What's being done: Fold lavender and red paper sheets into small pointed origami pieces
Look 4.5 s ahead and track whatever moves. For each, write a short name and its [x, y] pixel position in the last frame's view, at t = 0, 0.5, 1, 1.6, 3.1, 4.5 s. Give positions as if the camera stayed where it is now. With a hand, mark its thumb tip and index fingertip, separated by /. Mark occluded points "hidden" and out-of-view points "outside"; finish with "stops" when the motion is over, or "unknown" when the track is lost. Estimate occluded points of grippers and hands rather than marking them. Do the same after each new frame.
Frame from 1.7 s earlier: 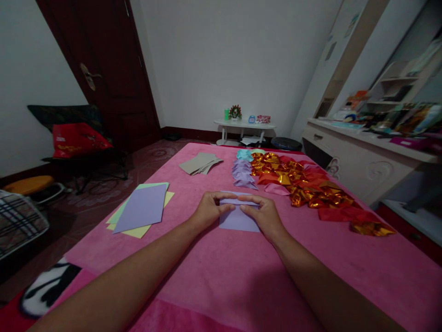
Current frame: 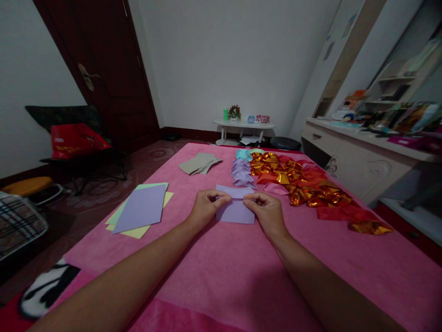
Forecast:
left hand: [232, 198]/[231, 199] [231, 201]/[231, 201] [231, 202]/[234, 200] [231, 201]/[234, 200] [233, 202]/[236, 203] [233, 204]/[236, 206]
right hand: [244, 201]/[245, 198] [243, 202]/[244, 187] [242, 203]/[243, 191] [244, 200]/[244, 199] [251, 195]/[252, 193] [251, 195]/[250, 197]

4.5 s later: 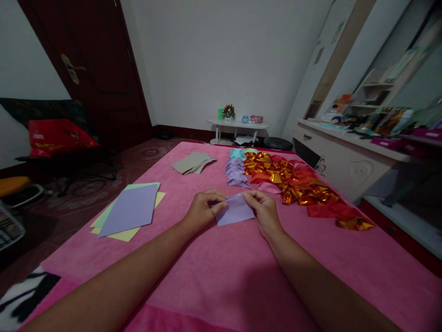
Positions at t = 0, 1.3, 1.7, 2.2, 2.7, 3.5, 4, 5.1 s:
right hand: [244, 195]/[244, 196] [241, 198]/[241, 202] [242, 198]/[242, 202] [241, 198]/[241, 203] [241, 198]/[242, 203] [241, 198]/[241, 203] [242, 197]/[241, 199] [237, 204]/[236, 199]

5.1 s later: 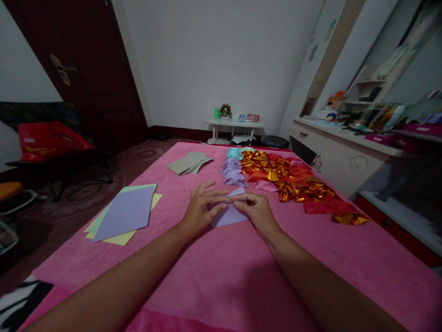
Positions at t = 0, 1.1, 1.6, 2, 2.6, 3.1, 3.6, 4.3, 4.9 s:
small folded lavender paper sheet: [231, 210] [232, 208] [235, 206] [236, 206] [238, 207] [241, 210] [234, 205] stops
left hand: [226, 205]/[231, 199] [225, 202]/[228, 205] [223, 200]/[227, 204] [223, 199]/[224, 207] [222, 201]/[227, 205] [227, 206]/[227, 213] [217, 198]/[220, 203] stops
right hand: [234, 203]/[233, 198] [242, 195]/[245, 196] [247, 192]/[251, 193] [249, 191]/[252, 193] [249, 191]/[253, 193] [251, 191]/[255, 193] [246, 191]/[249, 192] [248, 191]/[251, 193] [250, 191]/[250, 191]

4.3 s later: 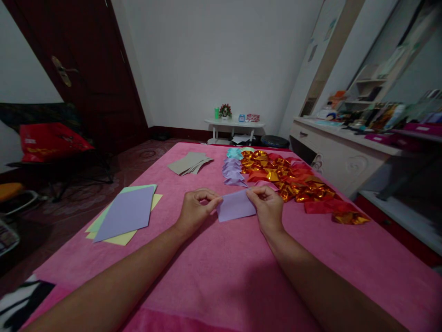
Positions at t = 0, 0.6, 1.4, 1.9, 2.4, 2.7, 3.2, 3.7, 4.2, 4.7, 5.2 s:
small folded lavender paper sheet: [236, 205] [235, 204] [235, 206] [237, 207] [235, 208] [232, 214] stops
left hand: [221, 199]/[220, 204] [220, 199]/[219, 204] [220, 201]/[219, 206] [222, 200]/[217, 207] [221, 197]/[213, 192] [217, 204]/[220, 204] [216, 206]/[227, 205] [215, 208]/[224, 206] [225, 206]/[220, 199] [226, 202]/[225, 204] [229, 199]/[224, 204]
right hand: [248, 191]/[251, 193] [250, 191]/[250, 191] [249, 193]/[249, 194] [250, 191]/[252, 193] [246, 192]/[251, 195] [242, 199]/[246, 200] [244, 201]/[239, 202] [244, 210]/[237, 207] [246, 203]/[245, 205] [234, 203]/[235, 205] [232, 199]/[235, 205]

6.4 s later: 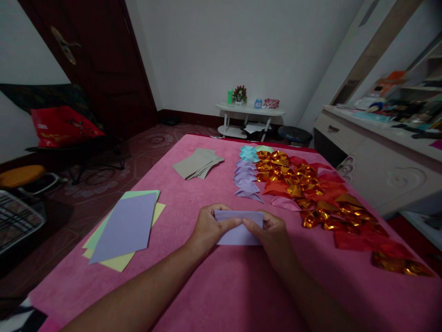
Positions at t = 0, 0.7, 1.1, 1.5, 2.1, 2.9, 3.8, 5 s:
small folded lavender paper sheet: [240, 228] [242, 237] [243, 237] [266, 215] [222, 195] [246, 219] [243, 225] [237, 221]
left hand: [243, 220]/[231, 218] [235, 215]/[222, 233] [234, 212]/[221, 231] [241, 212]/[246, 207] [225, 199]/[224, 208] [241, 232]/[240, 206] [235, 211]/[237, 215] [225, 215]/[226, 211]
right hand: [244, 219]/[249, 224] [246, 219]/[248, 218] [249, 219]/[249, 228] [261, 212]/[256, 226] [235, 227]/[243, 250] [258, 208]/[257, 209] [256, 210]/[255, 209] [252, 213]/[243, 214]

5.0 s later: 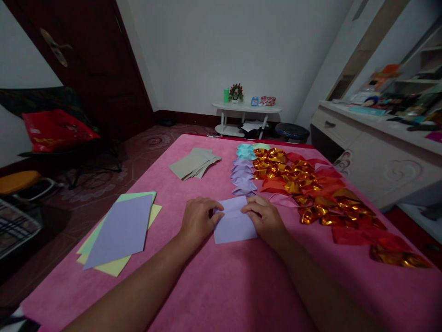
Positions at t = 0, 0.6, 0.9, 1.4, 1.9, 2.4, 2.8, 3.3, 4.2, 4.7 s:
small folded lavender paper sheet: [235, 219] [234, 219] [232, 217] [233, 211] [232, 212] [232, 213] [234, 206] stops
left hand: [222, 214]/[223, 211] [210, 235]/[230, 221] [226, 250]/[231, 221] [227, 217]/[223, 226] [223, 219]/[218, 217] [229, 225]/[224, 218] [226, 210]/[224, 212] [225, 206]/[225, 210] [223, 206]/[225, 213] [223, 205]/[224, 214]
right hand: [249, 211]/[240, 213] [256, 229]/[241, 218] [246, 224]/[242, 222] [249, 212]/[249, 220] [248, 213]/[250, 219] [244, 216]/[247, 200] [248, 208]/[256, 200] [252, 209]/[254, 204] [252, 207]/[254, 215] [250, 208]/[258, 215]

